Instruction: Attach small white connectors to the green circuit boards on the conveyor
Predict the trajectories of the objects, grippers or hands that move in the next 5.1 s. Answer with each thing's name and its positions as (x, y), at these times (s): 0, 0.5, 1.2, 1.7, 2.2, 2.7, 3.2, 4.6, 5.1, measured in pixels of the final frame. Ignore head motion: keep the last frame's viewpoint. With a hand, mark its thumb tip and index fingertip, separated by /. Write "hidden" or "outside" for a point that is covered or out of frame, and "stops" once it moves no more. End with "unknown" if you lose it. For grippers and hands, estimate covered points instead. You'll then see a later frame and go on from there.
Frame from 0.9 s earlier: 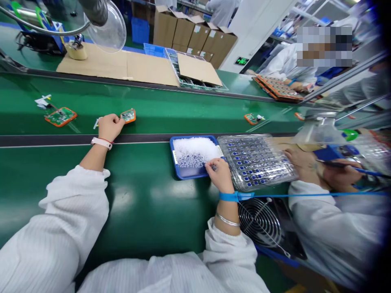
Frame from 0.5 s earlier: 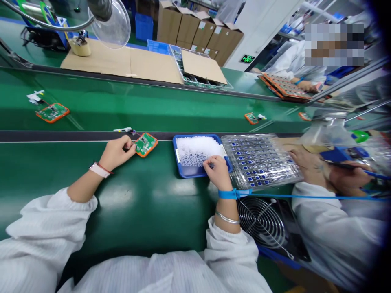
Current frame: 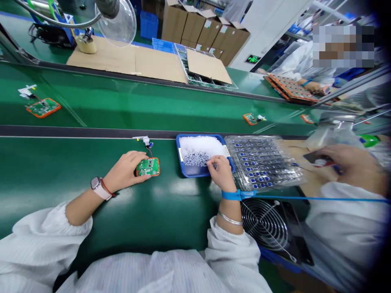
green circuit board in orange housing with wired parts: (148, 168) (148, 181) (148, 183) (155, 176) (154, 170) (152, 173) (152, 171) (123, 112) (111, 112)
left hand: (148, 174)/(148, 159) (155, 174)/(156, 172) (153, 172)/(153, 176) (158, 188)/(155, 170) (157, 181)/(157, 165) (158, 165)/(160, 167) (155, 165)/(155, 167) (127, 116)/(118, 101) (134, 144)/(133, 134)
right hand: (208, 162)/(208, 166) (159, 172)/(158, 175) (158, 173)/(158, 177) (213, 162)/(212, 165) (210, 164)/(210, 167) (161, 166)/(161, 169) (160, 164)/(160, 169) (212, 164)/(212, 167) (208, 163)/(207, 167)

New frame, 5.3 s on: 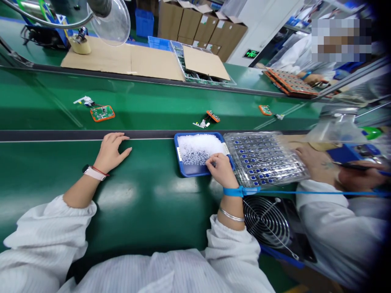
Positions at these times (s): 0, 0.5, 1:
right hand: (207, 162)/(207, 165) (215, 166)/(215, 170) (213, 165)/(214, 170)

